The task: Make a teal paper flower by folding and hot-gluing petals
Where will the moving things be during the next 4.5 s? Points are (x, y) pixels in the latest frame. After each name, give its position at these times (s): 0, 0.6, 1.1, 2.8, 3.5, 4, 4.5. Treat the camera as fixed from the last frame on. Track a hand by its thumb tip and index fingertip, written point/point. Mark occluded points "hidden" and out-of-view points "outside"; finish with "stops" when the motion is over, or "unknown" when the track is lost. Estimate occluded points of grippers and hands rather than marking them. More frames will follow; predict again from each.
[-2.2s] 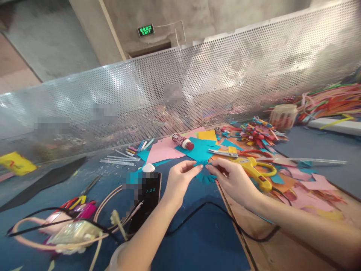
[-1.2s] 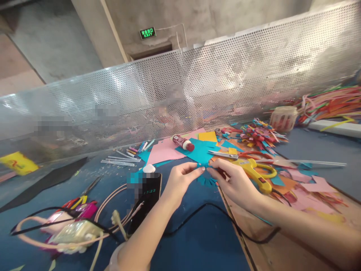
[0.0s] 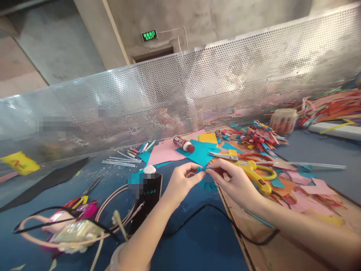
teal paper flower: (208, 179) (208, 179) (209, 180) (202, 173) (197, 170) (198, 168) (201, 170)
yellow hot glue gun: (249, 170) (249, 170) (249, 170) (246, 162) (247, 133) (241, 158) (241, 162)
left hand: (206, 173)/(204, 170) (206, 173)/(205, 171) (207, 174)/(207, 174) (199, 168)/(196, 165) (194, 163)/(192, 159) (193, 162)/(190, 159) (195, 164)/(192, 161)
right hand: (208, 171)/(208, 174) (209, 169)/(208, 173) (210, 171)/(209, 177) (245, 169)/(252, 174) (242, 147)/(242, 152) (234, 174)/(232, 175) (235, 176)/(233, 175)

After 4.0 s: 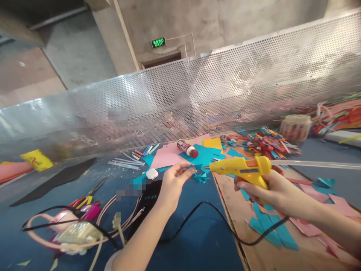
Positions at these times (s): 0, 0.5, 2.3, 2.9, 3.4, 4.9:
teal paper flower: (200, 175) (203, 178) (205, 180) (203, 175) (183, 158) (182, 164)
yellow hot glue gun: (246, 169) (247, 172) (255, 194) (241, 183) hidden (248, 200)
left hand: (195, 169)/(192, 165) (197, 171)/(194, 168) (198, 173)/(196, 171) (195, 170)/(194, 168) (176, 159)/(173, 156) (177, 162)/(176, 161)
right hand: (238, 186)/(236, 185) (239, 188)/(237, 185) (244, 197)/(250, 201) (240, 192)/(241, 194) unknown

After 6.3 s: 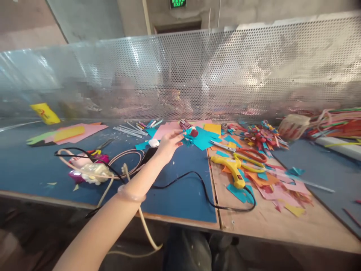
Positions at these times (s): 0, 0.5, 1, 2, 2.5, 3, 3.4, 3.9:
teal paper flower: (189, 138) (194, 144) (192, 142) (200, 150) (200, 152) (205, 156) (207, 159) (206, 160)
small teal paper petal: hidden (215, 156) (208, 152) (213, 152) (214, 149) (210, 151) stops
left hand: (186, 135)/(184, 132) (190, 139)/(189, 136) (189, 137)/(187, 135) (197, 144)/(195, 141) (200, 148)/(198, 145) (203, 152)/(201, 150) (205, 154)/(205, 153) (206, 154)/(204, 153)

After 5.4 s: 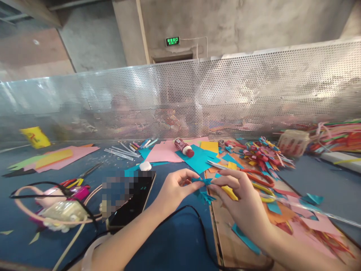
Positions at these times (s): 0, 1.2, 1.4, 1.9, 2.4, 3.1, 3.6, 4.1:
teal paper flower: (204, 190) (206, 204) (205, 206) (206, 204) (207, 198) (204, 202) (202, 182) (201, 180)
left hand: (203, 184)/(199, 181) (204, 197)/(209, 196) (202, 196)/(209, 196) (203, 196)/(208, 195) (206, 197)/(206, 189) (207, 195)/(204, 194) (202, 178)/(197, 182) (201, 178)/(201, 178)
right hand: (214, 185)/(221, 175) (210, 211)/(206, 191) (212, 201)/(207, 192) (215, 195)/(208, 193) (211, 189)/(210, 193) (207, 189)/(206, 196) (207, 191)/(204, 186) (209, 183)/(207, 187)

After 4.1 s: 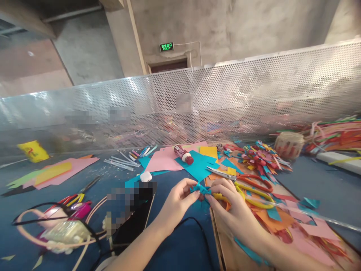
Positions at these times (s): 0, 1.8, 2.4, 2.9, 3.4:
teal paper flower: (201, 193) (202, 199) (193, 183) (191, 179) (185, 177)
yellow hot glue gun: (226, 198) (226, 198) (234, 200) (234, 193) (255, 163)
left hand: (201, 191)/(201, 191) (199, 190)/(198, 188) (188, 179)/(187, 174) (184, 176)/(183, 168) (180, 174)/(178, 167)
right hand: (209, 196)/(208, 199) (224, 175)/(218, 175) (231, 206)/(246, 213) (235, 195)/(241, 203) (246, 176)/(254, 183)

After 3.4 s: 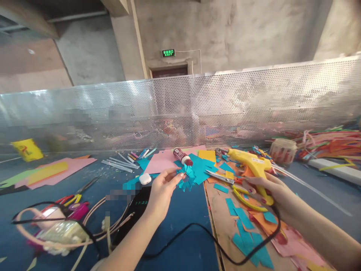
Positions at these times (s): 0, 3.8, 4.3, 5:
teal paper flower: (187, 178) (196, 187) (185, 175) (201, 196)
yellow hot glue gun: (253, 163) (246, 191) (239, 195) (229, 200)
left hand: (182, 175)/(180, 169) (191, 187)/(179, 195) (178, 174)/(165, 185) (196, 191)/(180, 197)
right hand: (245, 177)/(252, 185) (233, 193)/(232, 197) unknown

